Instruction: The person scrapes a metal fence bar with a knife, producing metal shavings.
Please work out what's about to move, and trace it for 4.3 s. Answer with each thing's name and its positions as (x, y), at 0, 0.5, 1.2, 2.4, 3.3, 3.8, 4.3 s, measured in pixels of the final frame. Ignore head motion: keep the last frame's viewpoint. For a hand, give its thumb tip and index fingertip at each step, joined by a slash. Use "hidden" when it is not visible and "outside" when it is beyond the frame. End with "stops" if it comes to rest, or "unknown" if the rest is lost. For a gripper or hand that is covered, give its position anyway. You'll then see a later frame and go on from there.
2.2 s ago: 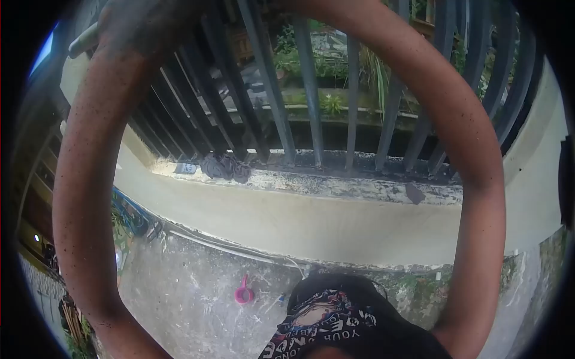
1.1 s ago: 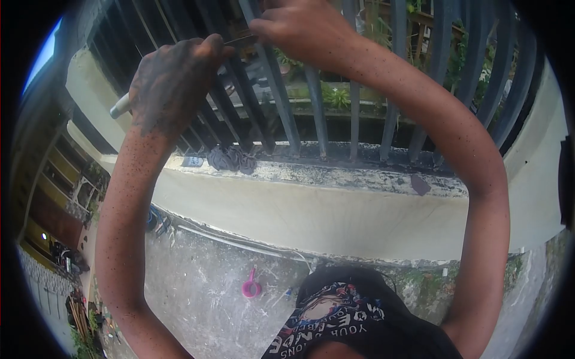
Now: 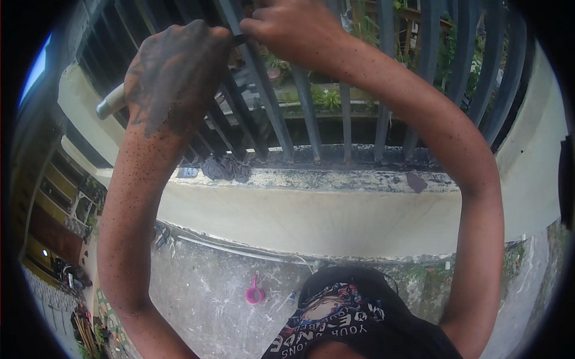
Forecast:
knife with a pale handle: (180, 63) (187, 83) (204, 81) (214, 113) hidden hidden hidden
left hand: (218, 55)/(211, 50) (228, 74)/(210, 75) (226, 77)/(213, 75) (240, 109)/(225, 108) unknown
right hand: (258, 33)/(261, 27) (266, 57)/(266, 51) (267, 54)/(259, 47) (280, 86)/(275, 83) unknown

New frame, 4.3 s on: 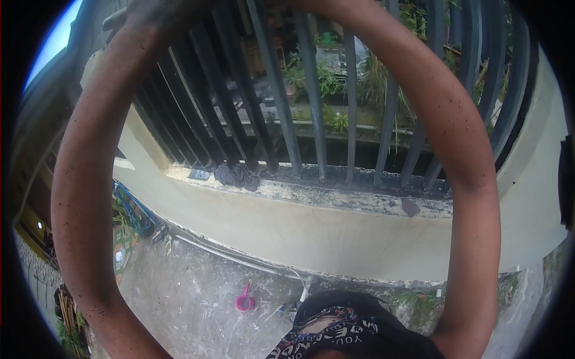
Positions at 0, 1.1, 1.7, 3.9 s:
knife with a pale handle: (119, 18) outside (206, 23) hidden
left hand: outside/(196, 5) outside (236, 14)/(225, 11) outside

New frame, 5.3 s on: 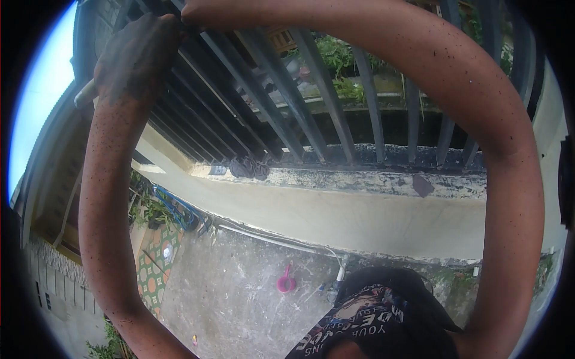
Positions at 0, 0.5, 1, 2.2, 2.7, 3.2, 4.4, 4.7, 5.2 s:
knife with a pale handle: (135, 56) (140, 66) (150, 85) (165, 105) (182, 107) (184, 105) (199, 116) (199, 116) (193, 111)
left hand: (169, 46)/(171, 38) (178, 56)/(173, 52) (187, 73)/(181, 74) (180, 87)/(171, 77) (200, 103)/(213, 68) (203, 90)/(221, 65) (218, 101)/(226, 73) (206, 111)/(229, 72) (205, 103)/(229, 65)
right hand: (193, 26)/(204, 17) (205, 32)/(213, 25) (218, 49)/(225, 44) (192, 100)/(192, 108) (220, 67)/(198, 77) (229, 57)/(203, 65) (239, 67)/(213, 76) (234, 70)/(214, 77) (235, 63)/(212, 72)

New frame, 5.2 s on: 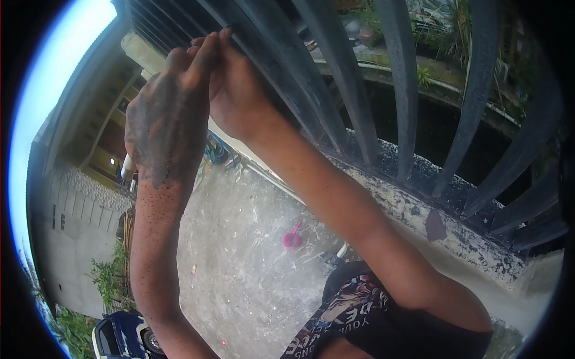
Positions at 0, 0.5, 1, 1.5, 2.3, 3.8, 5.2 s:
knife with a pale handle: (174, 93) (178, 97) (169, 91) (161, 88) (171, 92) (183, 103) (181, 104)
left hand: (190, 82)/(218, 36) (187, 79)/(215, 37) (184, 75)/(206, 34) (176, 70)/(199, 32) (175, 71)/(195, 33) (193, 93)/(216, 48) (200, 88)/(223, 46)
right hand: (233, 30)/(199, 44) (229, 29)/(192, 47) (223, 25)/(188, 41) (219, 18)/(179, 37) (224, 24)/(185, 41) (233, 38)/(198, 54) (236, 40)/(204, 53)

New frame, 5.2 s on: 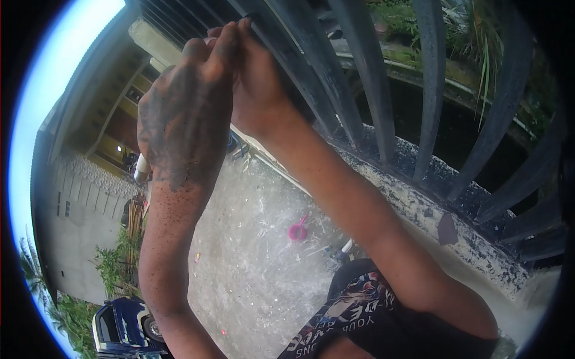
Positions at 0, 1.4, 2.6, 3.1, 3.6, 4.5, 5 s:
knife with a pale handle: (190, 90) (205, 96) (206, 96) (208, 96) (214, 103) stops
left hand: (212, 73)/(238, 29) (216, 78)/(241, 35) (217, 81)/(245, 34) (224, 80)/(248, 34) (228, 88)/(248, 43) (225, 91)/(246, 50) (223, 91)/(250, 47)
right hand: (251, 24)/(217, 37) (258, 26)/(220, 39) (257, 29)/(221, 44) (263, 30)/(226, 46) (264, 35)/(226, 51) (266, 40)/(226, 56) (268, 39)/(230, 52)

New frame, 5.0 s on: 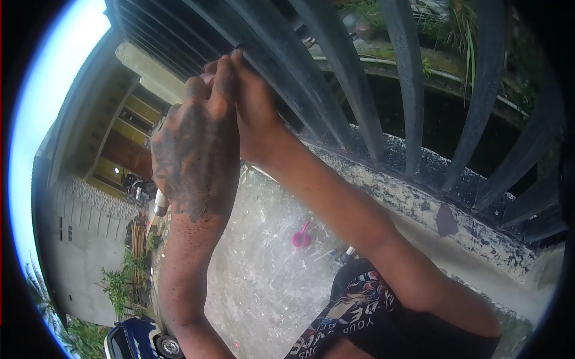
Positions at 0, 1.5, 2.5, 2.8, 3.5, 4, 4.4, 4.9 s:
knife with a pale handle: (198, 122) (243, 152) (201, 126) (198, 120) (197, 117) (201, 121) (210, 127) (215, 131)
left hand: (206, 107)/(227, 63) (254, 148)/(267, 102) (214, 104)/(226, 68) (209, 105)/(222, 61) (217, 100)/(232, 60) (213, 104)/(220, 65) (227, 109)/(238, 70) (227, 114)/(238, 70)
right hand: (246, 52)/(210, 69) (281, 94)/(254, 114) (244, 50)/(209, 67) (245, 47)/(205, 70) (243, 42)/(206, 63) (239, 46)/(203, 66) (252, 55)/(219, 77) (255, 59)/(222, 80)

